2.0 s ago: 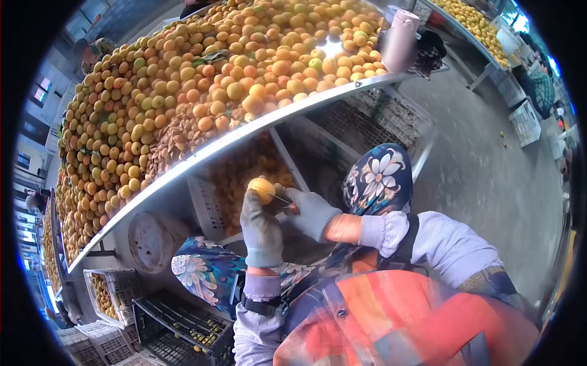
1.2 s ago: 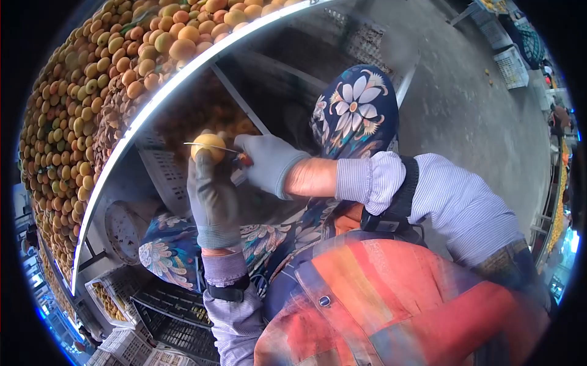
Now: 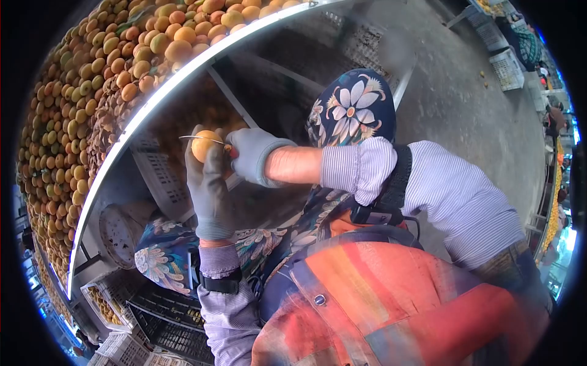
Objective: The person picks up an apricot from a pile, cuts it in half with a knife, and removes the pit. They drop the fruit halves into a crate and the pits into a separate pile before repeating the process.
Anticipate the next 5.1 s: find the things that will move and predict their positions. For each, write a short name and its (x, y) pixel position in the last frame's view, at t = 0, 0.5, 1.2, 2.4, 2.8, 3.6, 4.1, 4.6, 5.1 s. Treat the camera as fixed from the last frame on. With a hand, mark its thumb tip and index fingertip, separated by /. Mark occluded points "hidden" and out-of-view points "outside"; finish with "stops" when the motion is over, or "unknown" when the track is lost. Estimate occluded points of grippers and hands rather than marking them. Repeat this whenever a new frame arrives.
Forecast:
red-handled pitting knife: (228, 146) (237, 153) (248, 141) (199, 128) (208, 113) (182, 116) (236, 107) (239, 114) (230, 100)
yellow-orange apricot: (207, 145) (219, 146) (190, 152) hidden (183, 180) (236, 196) (256, 194) (262, 194) (247, 180)
left hand: (200, 144)/(212, 132) (217, 143)/(225, 136) (189, 149)/(194, 142) (180, 139)/(201, 131) (150, 184)/(185, 157) (195, 185)/(225, 163) (217, 171)/(262, 170) (227, 172)/(273, 178) (220, 164)/(262, 167)
right hand: (231, 159)/(233, 154) (235, 160)/(238, 157) (239, 153)/(242, 151) (181, 140)/(201, 141) (185, 116)/(189, 125) (147, 153)/(156, 157) (211, 98)/(206, 111) (210, 111)/(206, 126) (204, 92)/(197, 110)

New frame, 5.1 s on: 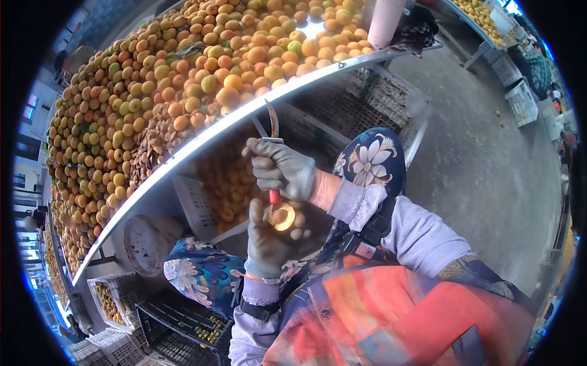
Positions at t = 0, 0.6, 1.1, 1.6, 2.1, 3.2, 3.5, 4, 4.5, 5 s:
red-handled pitting knife: (273, 151) (313, 91) (312, 94) (299, 108) (298, 108) (257, 199) (257, 172) (254, 210) (276, 199) (273, 214)
yellow-orange apricot: (281, 216) (215, 184) (151, 132) hidden hidden hidden hidden hidden hidden hidden
yellow-orange apricot: (228, 97) (228, 97) (228, 97) (228, 97) (209, 83) (220, 211) (222, 218) (226, 216) (237, 209) (245, 213)
left hand: (259, 201)/(294, 207) (220, 172)/(223, 167) (160, 119)/(158, 121) (230, 118)/(210, 98) (223, 87)/(203, 74) (219, 231)/(207, 186) (220, 237)/(211, 195) (223, 229)/(224, 189) (211, 208)/(235, 187) (220, 207)/(250, 190)
right hand: (253, 142)/(246, 155) (299, 72)/(293, 80) (296, 80)/(291, 89) (279, 101)/(277, 109) (276, 105)/(278, 112) (254, 216)/(260, 213) (234, 191)/(232, 187) (240, 226)/(231, 211) (265, 218)/(262, 211) (256, 227)/(243, 207)

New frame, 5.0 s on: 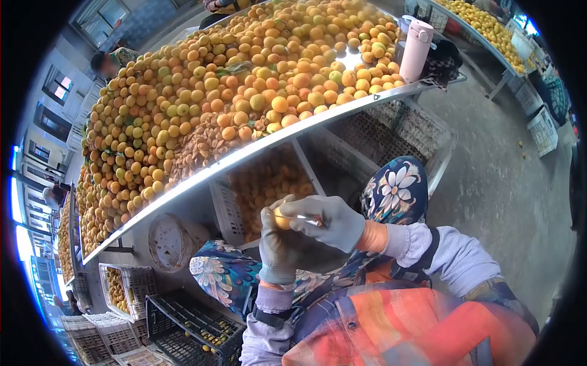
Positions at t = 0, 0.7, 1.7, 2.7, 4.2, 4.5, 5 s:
red-handled pitting knife: (310, 220) (316, 214) (321, 219) (323, 219) (321, 210) (323, 203) (324, 203)
yellow-orange apricot: (283, 218) (275, 209) (293, 213) (310, 207) (319, 198) (319, 195) (317, 190)
left hand: (263, 209)/(290, 199) (256, 211)/(272, 190) (294, 219)/(294, 193) (307, 206)/(305, 190) (319, 198)/(318, 187) (326, 197)/(318, 181) (317, 190)/(316, 184)
right hand: (294, 229)/(285, 211) (309, 229)/(312, 228) (316, 226)/(311, 214) (317, 233)/(314, 230) (317, 218)/(317, 214) stops

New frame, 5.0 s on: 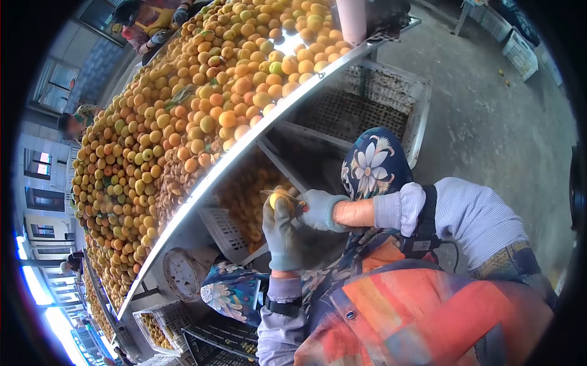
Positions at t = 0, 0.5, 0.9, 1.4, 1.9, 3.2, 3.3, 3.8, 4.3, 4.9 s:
red-handled pitting knife: (300, 203) (299, 206) (283, 215) (278, 193) (275, 206) (274, 169) (271, 183) (293, 154) (295, 161) (264, 174)
yellow-orange apricot: (280, 200) (280, 205) (257, 207) (264, 214) (257, 219) (293, 221) (293, 222) (300, 222) (304, 220) (298, 224)
left hand: (279, 200)/(282, 190) (290, 194)/(286, 198) (262, 196)/(258, 192) (277, 213)/(257, 201) (239, 214)/(252, 204) (301, 226)/(290, 208) (305, 225)/(292, 208) (307, 225)/(297, 206) (311, 222)/(299, 206) (297, 219)/(297, 208)
right hand: (294, 217)/(296, 212) (299, 226)/(302, 229) (279, 229)/(280, 233) (258, 202)/(263, 203) (258, 211)/(261, 210) (249, 179)/(242, 171) (244, 186)/(236, 174) (273, 155)/(267, 153) (274, 163)/(270, 164) (247, 180)/(240, 175)

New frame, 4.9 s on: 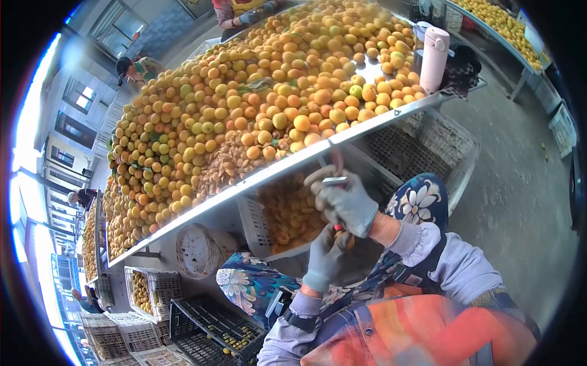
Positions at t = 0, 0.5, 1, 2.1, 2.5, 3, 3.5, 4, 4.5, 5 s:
red-handled pitting knife: (337, 185) (380, 153) (370, 161) (380, 150) (384, 143) (381, 157) (359, 184) (342, 200) (357, 183) (350, 184)
red-blushed apricot: (323, 96) (323, 96) (323, 96) (321, 98) (330, 128) (342, 227) (337, 240) (314, 235) (324, 244) (334, 249)
left hand: (345, 233)/(346, 223) (235, 159)/(216, 156) (268, 198)/(262, 187) (329, 104)/(318, 87) (344, 138)/(331, 112) (355, 231)/(340, 210) (350, 246)/(336, 223) (327, 243)/(310, 217) (336, 251)/(320, 226) (345, 254)/(330, 233)
right hand: (319, 185)/(314, 178) (367, 138)/(365, 138) (354, 154)/(350, 153) (365, 146)/(359, 145) (370, 137)/(367, 137) (363, 150)/(354, 146) (345, 161)/(344, 163) (327, 209)/(326, 208) (332, 183)/(320, 177) (328, 180)/(324, 180)

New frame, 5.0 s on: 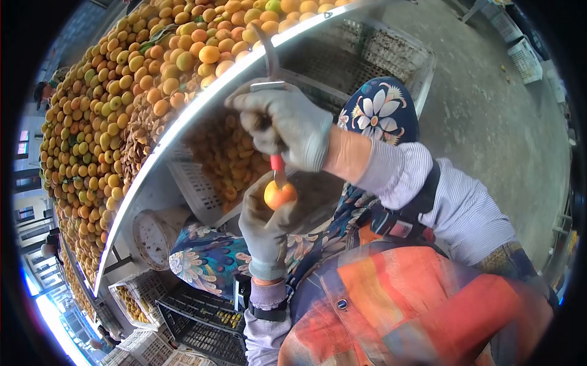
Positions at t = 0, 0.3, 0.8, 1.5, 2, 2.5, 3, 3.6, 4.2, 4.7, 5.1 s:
red-handled pitting knife: (273, 99) (298, 97) (291, 90) (275, 179) (274, 179) (267, 172) (255, 164) (261, 161) (266, 153) (266, 152) (270, 159)
red-blushed apricot: (280, 195) (267, 186) (276, 188) (233, 186) (239, 181) (233, 166) (233, 155) (244, 150) (249, 145) (244, 138) (256, 148)
left hand: (294, 199)/(268, 175) (285, 195)/(257, 169) (289, 199)/(265, 171) (249, 191)/(228, 167) (251, 186)/(233, 165) (241, 177)/(230, 156) (230, 166)/(230, 147) (243, 160)/(230, 142) (257, 149)/(239, 135) (241, 147)/(239, 139) (249, 153)/(256, 149)
right hand: (239, 102)/(233, 105) (267, 82)/(262, 86) (263, 69)/(257, 73) (274, 184)/(272, 179) (277, 190)/(272, 176) (267, 186)/(260, 172) (256, 179)/(251, 165) (263, 173)/(257, 163) (269, 164)/(264, 157) (270, 162)/(266, 154) (272, 168)/(270, 160)

